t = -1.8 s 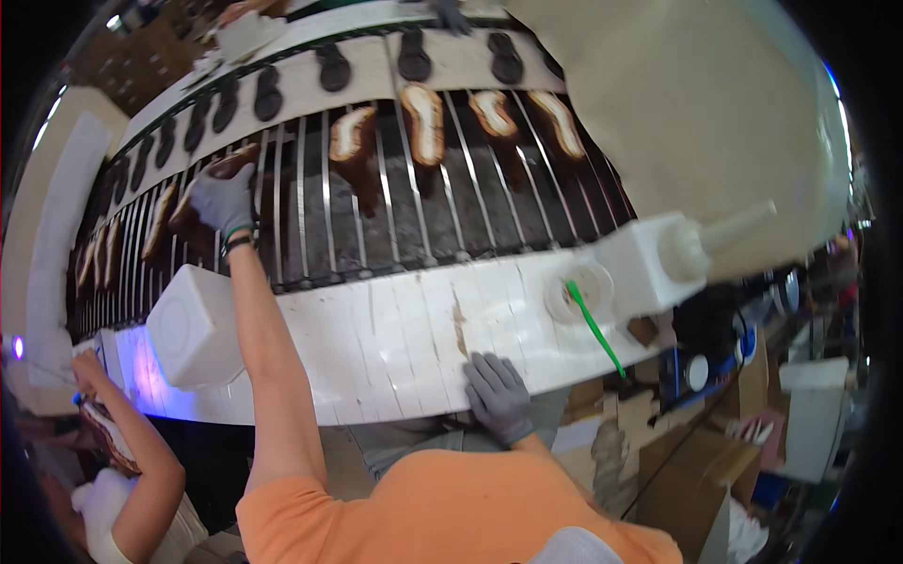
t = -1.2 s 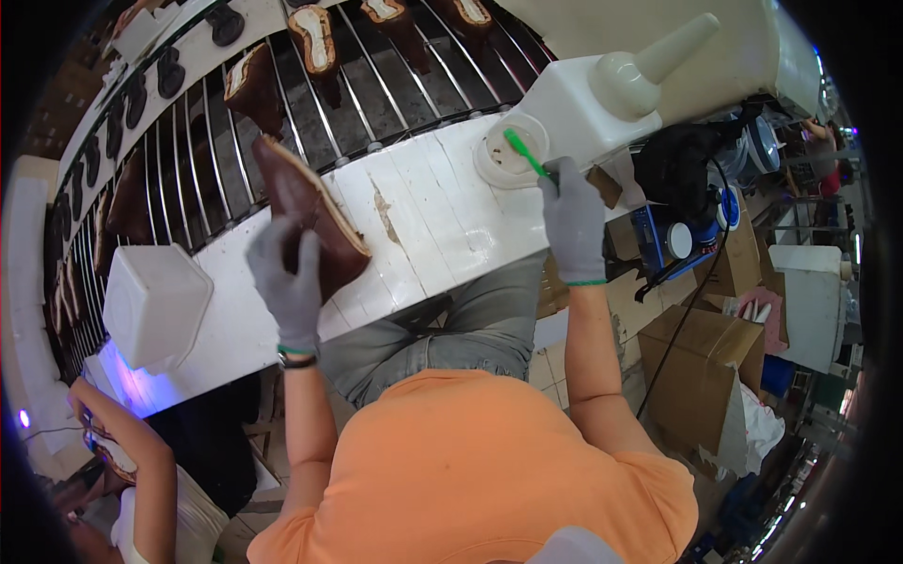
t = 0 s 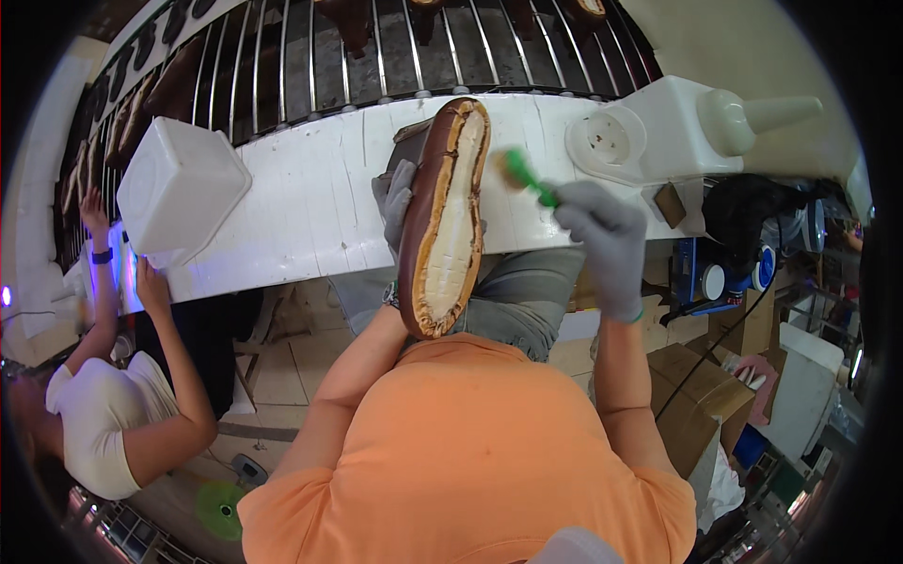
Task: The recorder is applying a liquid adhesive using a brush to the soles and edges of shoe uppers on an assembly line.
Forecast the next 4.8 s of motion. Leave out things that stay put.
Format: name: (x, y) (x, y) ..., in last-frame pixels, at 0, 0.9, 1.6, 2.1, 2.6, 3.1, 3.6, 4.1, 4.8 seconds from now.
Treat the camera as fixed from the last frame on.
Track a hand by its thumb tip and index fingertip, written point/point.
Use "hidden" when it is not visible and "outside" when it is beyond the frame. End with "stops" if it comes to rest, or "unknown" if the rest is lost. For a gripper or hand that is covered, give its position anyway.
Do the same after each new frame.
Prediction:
green glue brush: (533, 183) (508, 127) (497, 181) (473, 274) (483, 268) (482, 99) (475, 131) (574, 151) (617, 167)
brown leather boot upper: (440, 219) (457, 212) (455, 215) (447, 214) (451, 229) (467, 145) (458, 125) (381, 106) (451, 235)
left hand: (457, 220)/(421, 180) (462, 218)/(443, 201) (460, 208)/(435, 192) (468, 209)/(430, 178) (473, 242)/(471, 162) (446, 207)/(478, 153) (430, 177)/(477, 125) (328, 107)/(360, 85) (410, 192)/(453, 196)
right hand: (559, 218)/(550, 199) (534, 152)/(528, 143) (527, 210)/(519, 199) (517, 274)/(502, 262) (520, 277)/(511, 253) (554, 114)/(537, 86) (551, 95)/(524, 70) (595, 182)/(593, 162) (627, 176)/(610, 174)

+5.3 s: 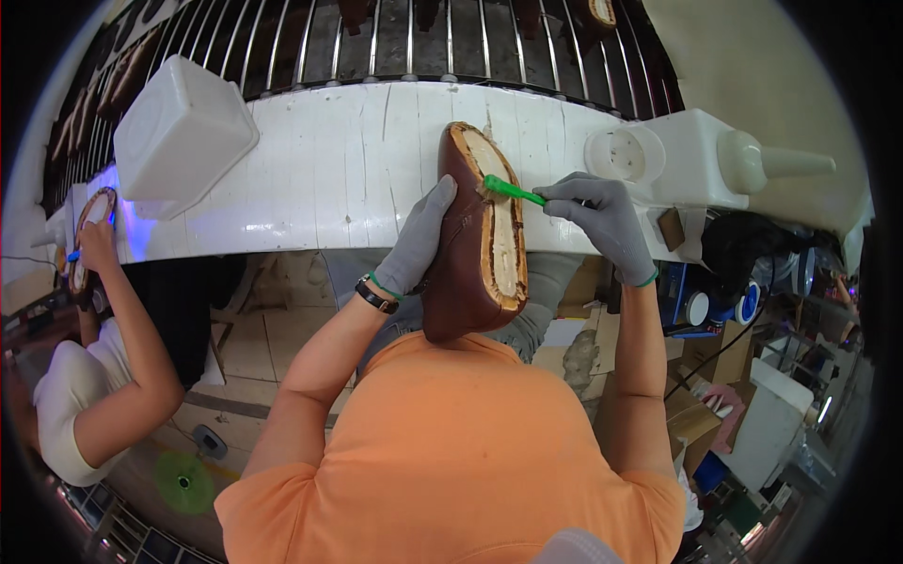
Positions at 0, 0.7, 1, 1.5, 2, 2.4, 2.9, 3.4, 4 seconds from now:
green glue brush: (516, 192) (493, 143) (514, 178) (522, 216) (523, 212) (545, 274) (572, 267) (575, 238) (563, 230)
brown leather boot upper: (476, 237) (479, 237) (479, 236) (481, 235) (483, 237) (484, 236) (501, 269) (501, 280) (497, 273)
left hand: (445, 178)/(470, 188) (456, 180)/(476, 186) (456, 179)/(477, 186) (459, 179)/(477, 187) (461, 179)/(478, 187) (469, 172)/(489, 188) (546, 195)/(562, 211) (574, 305)/(570, 282) (558, 267)/(564, 263)
right hand: (549, 206)/(540, 195) (526, 152)/(520, 148) (546, 185)/(538, 178) (556, 222)/(551, 213) (560, 229)/(552, 219) (582, 275)/(569, 261) (602, 258)/(587, 236) (598, 222)/(578, 209) (590, 220)/(572, 206)

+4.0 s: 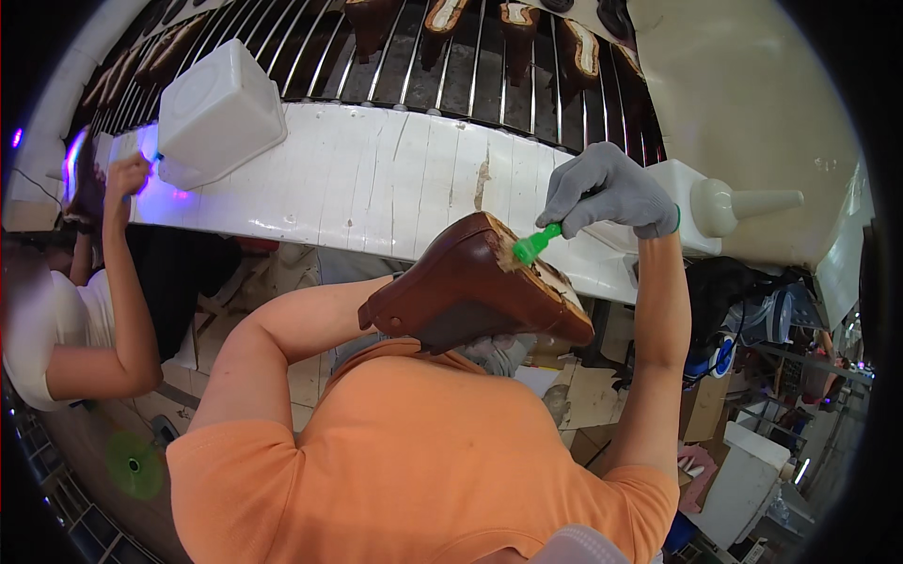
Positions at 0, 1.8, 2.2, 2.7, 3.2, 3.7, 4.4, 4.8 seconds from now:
green glue brush: (538, 243) (565, 221) (567, 226) (582, 232) (607, 222) (618, 227) (493, 232) (542, 160)
brown leather boot upper: (477, 286) outside (293, 15) stops
brown leather boot upper: (442, 24) (442, 24) (442, 24) (407, 11) (417, 150) (412, 114) (463, 233) (471, 234)
left hand: (531, 278)/(539, 284) (303, 4)/(279, 1) (341, 14)/(314, 3) (438, 6)/outside (437, 177)/(421, 117) (447, 126)/(396, 89) (449, 234)/(464, 220) (475, 237)/(460, 204)
right hand: (562, 236)/(546, 222) (563, 233)/(546, 227) (563, 236)/(546, 232) (582, 251)/(562, 228) (606, 245)/(617, 244) (625, 239)/(610, 236) (513, 257)/(515, 240) (552, 186)/(558, 180)

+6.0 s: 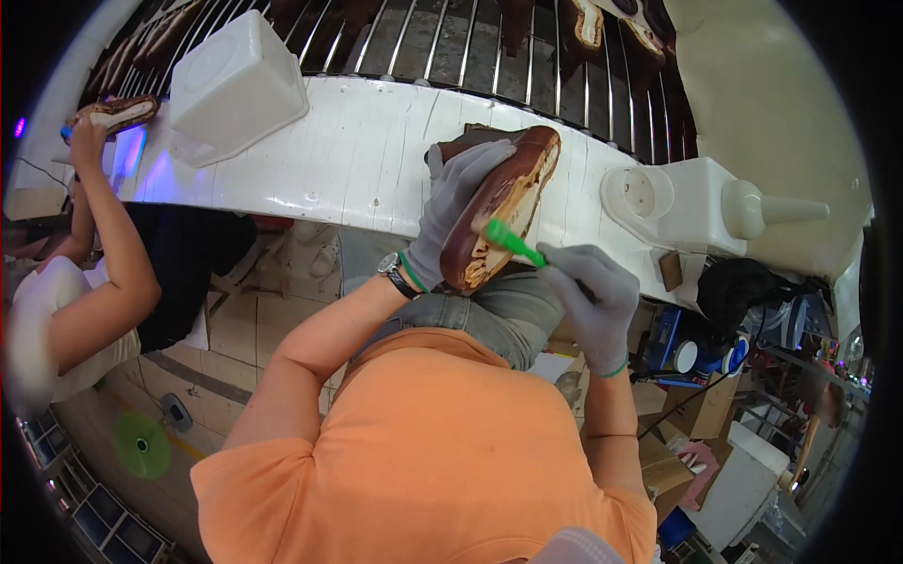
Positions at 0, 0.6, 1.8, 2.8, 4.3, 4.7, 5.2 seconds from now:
green glue brush: (516, 245) (558, 171) (650, 176) (549, 201) (538, 165) (514, 133) (547, 211)
brown leather boot upper: (499, 207) (529, 172) (508, 110) (498, 223) (506, 226) (506, 229) (501, 233)
left hand: (513, 230)/(505, 164) (506, 232)/(549, 158) (489, 82)/(499, 86) (473, 159)/(494, 177) (485, 166)/(502, 183) (487, 166)/(499, 182) (486, 172)/(499, 190)
right hand: (547, 272)/(549, 252) (600, 201)/(608, 173) (662, 213)/(663, 195) (581, 219)/(576, 216) (564, 172)/(563, 175) (543, 141)/(543, 146) (575, 219)/(573, 214)

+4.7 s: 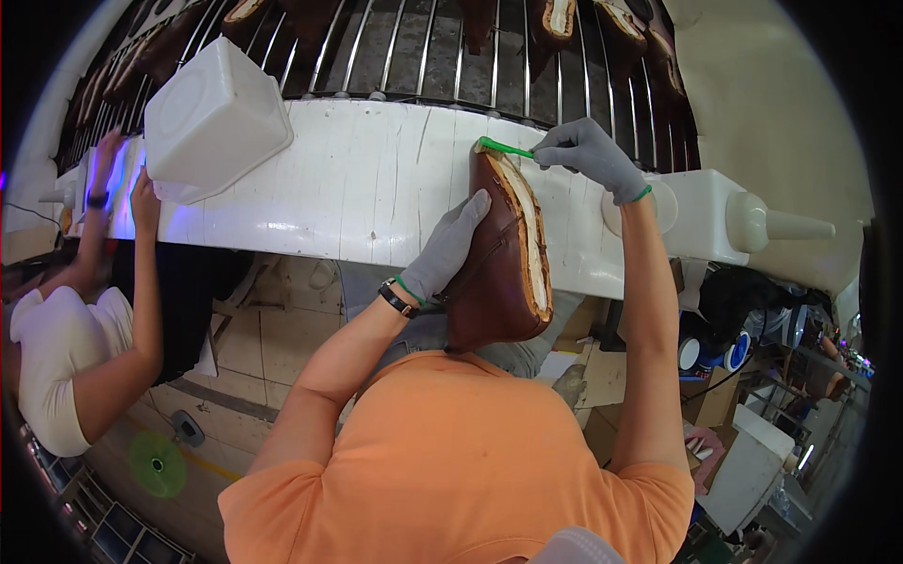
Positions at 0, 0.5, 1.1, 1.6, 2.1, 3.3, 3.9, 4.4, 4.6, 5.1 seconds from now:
green glue brush: (508, 149) (545, 233) (549, 308) (546, 289) (561, 246) (563, 307) (566, 312) (563, 312) (562, 290) (558, 266)
brown leather boot upper: (504, 251) (500, 254) (499, 257) (501, 258) (506, 260) (503, 251) (502, 311) (504, 328) (498, 305) (489, 257)
left hand: (481, 191)/(495, 201) (480, 196)/(495, 209) (486, 198)/(498, 214) (489, 196)/(505, 210) (499, 191)/(514, 210) (505, 177)/(513, 198) (568, 276)/(577, 270) (554, 340)/(570, 310) (549, 286)/(568, 267) (505, 172)/(520, 193)
right hand: (539, 158)/(540, 161) (574, 241)/(573, 234) (580, 298)/(578, 290) (581, 286)/(578, 277) (593, 258)/(591, 254) (597, 318)/(595, 300) (595, 309)/(588, 292) (586, 299)/(581, 284) (592, 294)/(587, 278) (600, 286)/(598, 275)

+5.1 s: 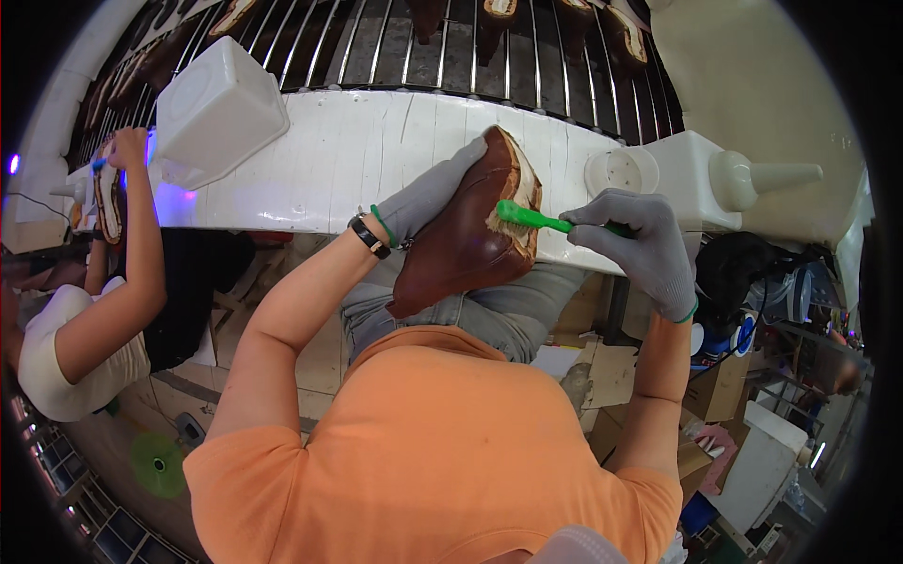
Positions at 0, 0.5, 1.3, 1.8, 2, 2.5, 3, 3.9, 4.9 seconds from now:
green glue brush: (535, 219) (567, 239) (590, 214) (591, 215) (589, 218) (602, 196) (623, 194) (538, 180) (540, 151)
brown leather boot upper: (473, 226) (451, 183) (360, 101) (334, 3) stops
brown leather boot upper: (495, 20) (495, 20) (495, 20) (495, 20) (495, 20) (457, 13) (464, 130) (453, 194) (479, 220)
left hand: (482, 140)/(501, 165) (464, 118)/(464, 137) (340, 141)/(352, 108) (311, 37)/(279, 33) (446, 19)/outside (471, 26)/(439, 3) (459, 199)/(493, 176) (422, 183)/(456, 154) (483, 216)/(471, 192)
right hand: (579, 236)/(577, 226) (592, 240)/(589, 235) (588, 227)/(570, 223) (589, 227)/(571, 225) (586, 226)/(564, 225) (592, 218)/(586, 209) (627, 221)/(634, 223) (558, 211)/(553, 196) (561, 181)/(560, 173)

